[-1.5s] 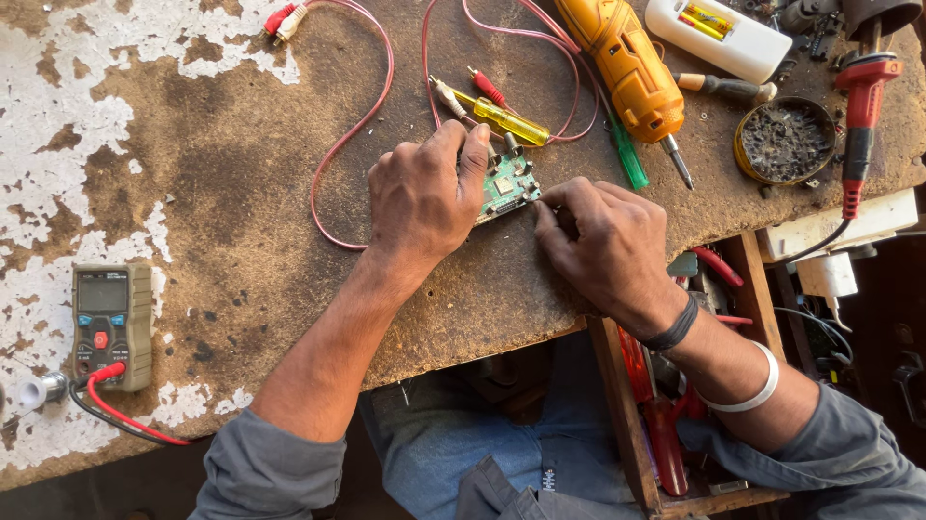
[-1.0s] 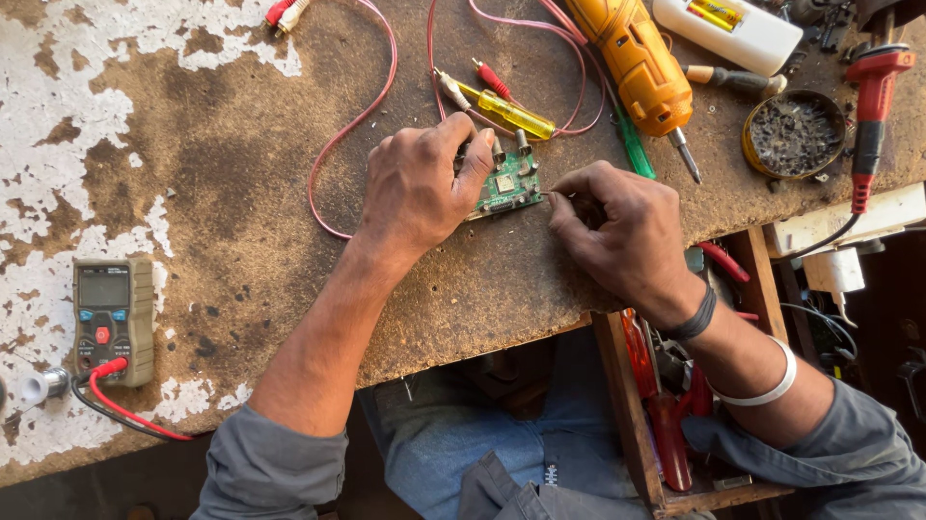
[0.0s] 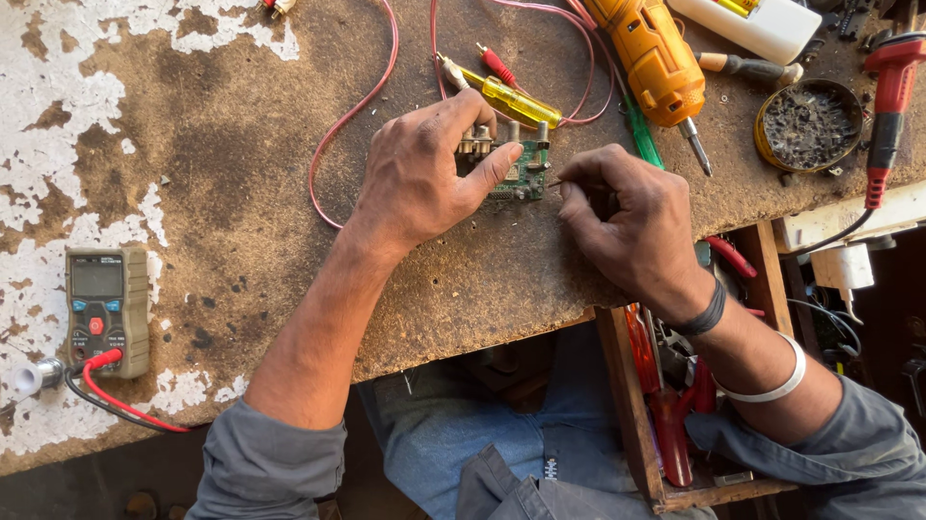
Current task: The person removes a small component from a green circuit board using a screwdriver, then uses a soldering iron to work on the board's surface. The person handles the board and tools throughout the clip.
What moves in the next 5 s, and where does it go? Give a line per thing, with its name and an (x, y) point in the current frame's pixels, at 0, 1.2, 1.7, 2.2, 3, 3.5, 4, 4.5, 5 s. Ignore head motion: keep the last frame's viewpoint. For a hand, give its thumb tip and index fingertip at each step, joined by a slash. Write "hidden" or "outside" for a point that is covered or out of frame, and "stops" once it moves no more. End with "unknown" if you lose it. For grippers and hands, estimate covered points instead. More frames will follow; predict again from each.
thin brown stick: (554, 183) (535, 182) hidden hidden (540, 187) (544, 177) (548, 166) (535, 180) (541, 183)
left hand: (520, 151)/(486, 134) (499, 160)/(487, 138) (502, 147)/(489, 119) (501, 155)/(488, 140) (507, 150)/(517, 78) (537, 223)/(536, 58) (511, 209)/(550, 65) (495, 196)/(557, 70) (530, 208)/(543, 100)
right hand: (566, 185)/(570, 174) (558, 189)/(547, 180) (555, 208)/(545, 179) (560, 209)/(552, 189) (563, 209)/(551, 184) (554, 199)/(556, 174) (553, 211)/(553, 181) (550, 211)/(552, 187) (563, 205)/(559, 183)

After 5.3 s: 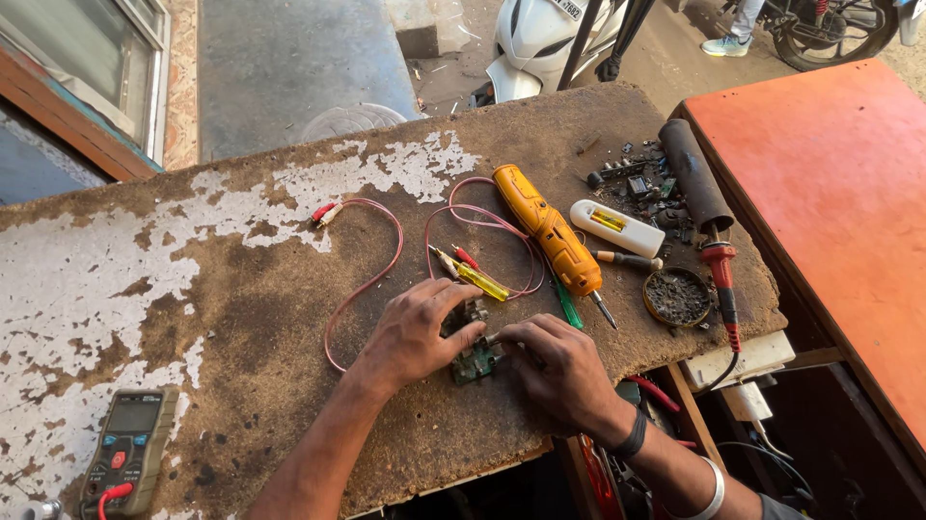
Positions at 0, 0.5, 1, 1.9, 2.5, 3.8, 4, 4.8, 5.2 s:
small green circuit board: (469, 347) (469, 356) (469, 363) (487, 367) (485, 370) (483, 372) (483, 372) (481, 374) (442, 385)
thin brown stick: (492, 338) (496, 332) (483, 357) (488, 340) (485, 351) (510, 385) (509, 389) hidden hidden
left hand: (483, 329)/(477, 293) (476, 339)/(471, 308) (481, 341)/(472, 312) (489, 363)/(452, 340) (484, 346)/(460, 341) (485, 347)/(460, 344) (486, 349)/(460, 344) (479, 347)/(464, 335) (444, 345)/(434, 332)
right hand: (509, 353)/(503, 335) (514, 342)/(508, 327) (501, 365)/(490, 353) (509, 342)/(501, 332) (504, 360)/(492, 350) (498, 371)/(488, 363) (497, 371)/(488, 363) (502, 398)/(490, 366) (485, 388)/(491, 369)

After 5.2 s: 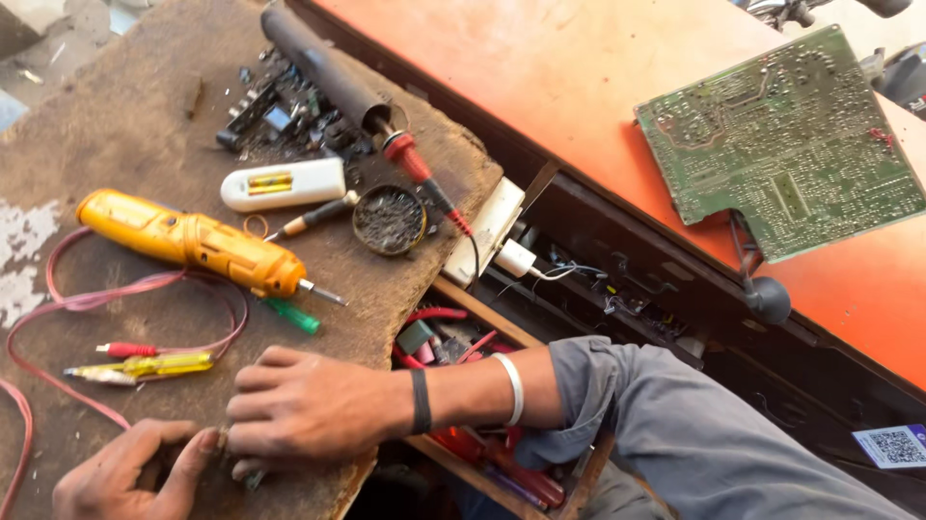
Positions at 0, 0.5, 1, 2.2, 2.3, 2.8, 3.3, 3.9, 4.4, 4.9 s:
small green circuit board: (243, 465) (246, 447) (251, 441) (242, 440) (244, 439) (247, 440) (251, 434) (189, 416) (197, 419) (208, 427)
thin brown stick: hidden hidden (270, 365) (288, 340) (290, 337) hidden hidden (285, 365) stops
left hand: (211, 428)/(190, 424) (220, 424)/(201, 425) (231, 421)/(202, 439) (224, 426)/(194, 443) (222, 426)/(192, 442) (241, 446)/(190, 418) (220, 454)/(202, 433) (207, 439)/(177, 436) (232, 434)/(184, 399) (246, 451)/(209, 409)
right hand: (255, 466)/(249, 441) (271, 450)/(251, 433) (243, 426)/(249, 410) (244, 421)/(257, 407) (243, 398)/(261, 386) (249, 365)/(242, 361) (246, 376)/(226, 361) (240, 412)/(193, 363) (248, 398)/(226, 378) (248, 404)/(223, 387)

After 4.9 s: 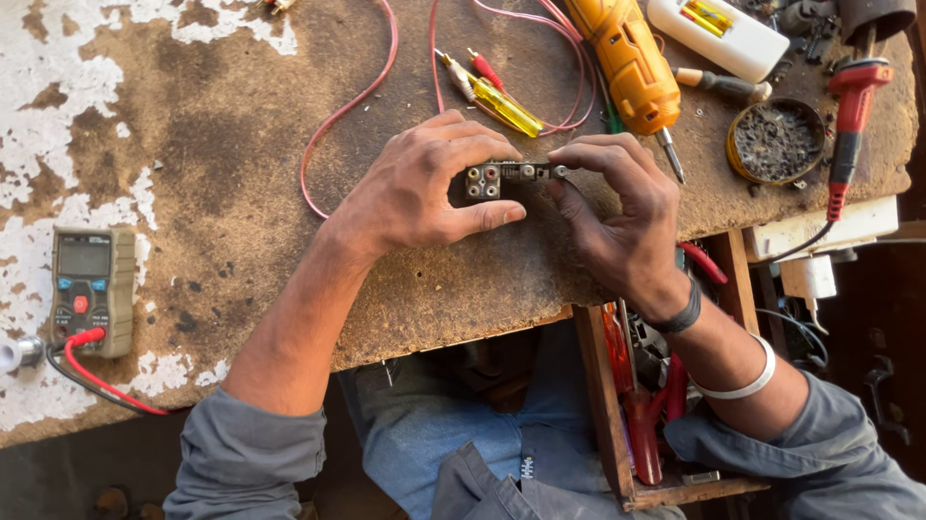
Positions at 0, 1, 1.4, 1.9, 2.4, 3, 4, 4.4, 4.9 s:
small green circuit board: (509, 176) (499, 182) (499, 184) (492, 168) (498, 172) (496, 186) (502, 182) stops
thin brown stick: (572, 185) (572, 185) (572, 185) (572, 185) (559, 148) (551, 171) (506, 195) (508, 188) (510, 185)
green-handled screwdriver: (613, 118) (613, 118) (613, 118) (610, 154) (607, 111) stops
left hand: (522, 223)/(511, 162) (496, 218)/(529, 162) (508, 233)/(543, 131) (500, 194)/(533, 116) (499, 231)/(537, 104) (514, 237)/(544, 135) (506, 220)/(546, 131) stops
right hand: (551, 187)/(559, 155) (575, 164)/(572, 145) (591, 175)/(602, 139) (587, 175)/(602, 148) (566, 160)/(577, 153) (563, 178)/(552, 167) (519, 201)/(515, 188) stops

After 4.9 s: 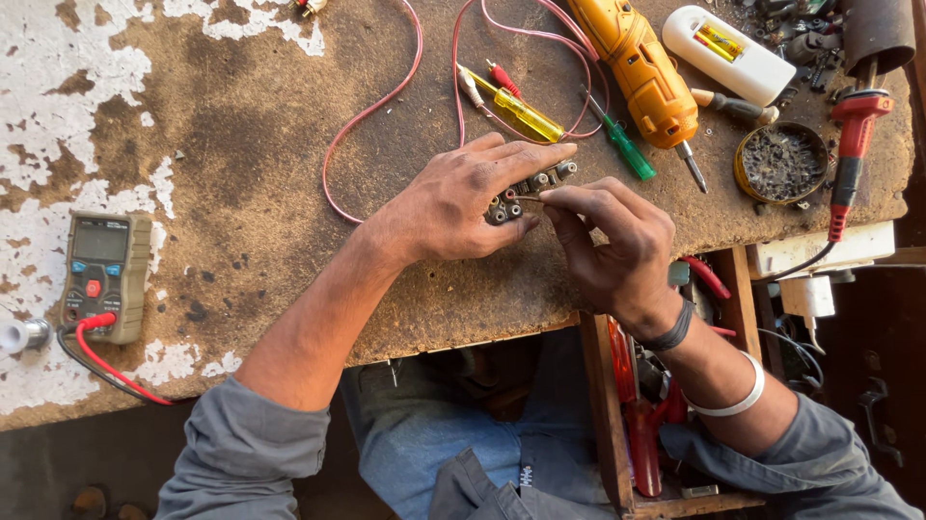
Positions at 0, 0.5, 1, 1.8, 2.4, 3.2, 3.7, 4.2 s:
left hand: (529, 229)/(572, 144) (534, 226)/(577, 135) (534, 223)/(573, 142) (549, 238)/(581, 123) (545, 246)/(566, 158) (526, 246)/(569, 155) (532, 243)/(554, 166) (526, 250)/(556, 175)
right hand: (546, 208)/(545, 195) (550, 214)/(543, 197) (548, 228)/(540, 201) (552, 222)/(550, 199) (555, 210)/(556, 187) (559, 210)/(553, 190) (570, 197)/(568, 187) (559, 198)/(558, 190)

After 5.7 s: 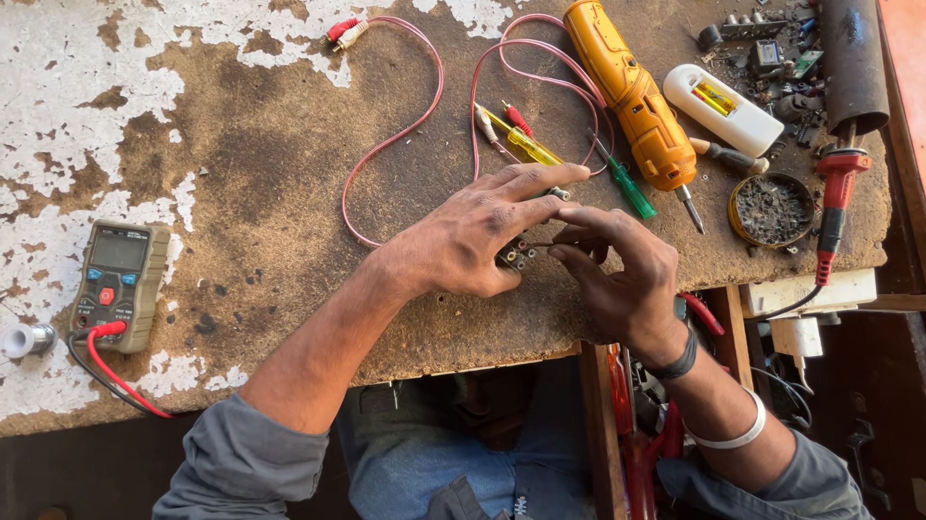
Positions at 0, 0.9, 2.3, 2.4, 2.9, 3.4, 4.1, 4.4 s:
small green circuit board: (524, 243) (529, 240) (552, 217) (551, 221) (541, 218) (543, 217) (542, 224) (555, 219)
thin brown stick: (541, 246) (543, 246) hidden hidden (560, 220) hidden hidden hidden
left hand: (517, 278)/(581, 210) (531, 276)/(584, 215) (540, 251)/(577, 167) (537, 249)/(578, 166) (564, 283)/(585, 160) (557, 280)/(586, 165) (546, 271)/(589, 169) (555, 233)/(593, 163)
right hand: (553, 249)/(565, 206) (552, 250)/(565, 229) (573, 222)/(573, 207) (573, 224)/(572, 211) (569, 219)/(569, 208) (568, 218)/(565, 211) (573, 233)/(555, 221) (578, 226)/(561, 206)

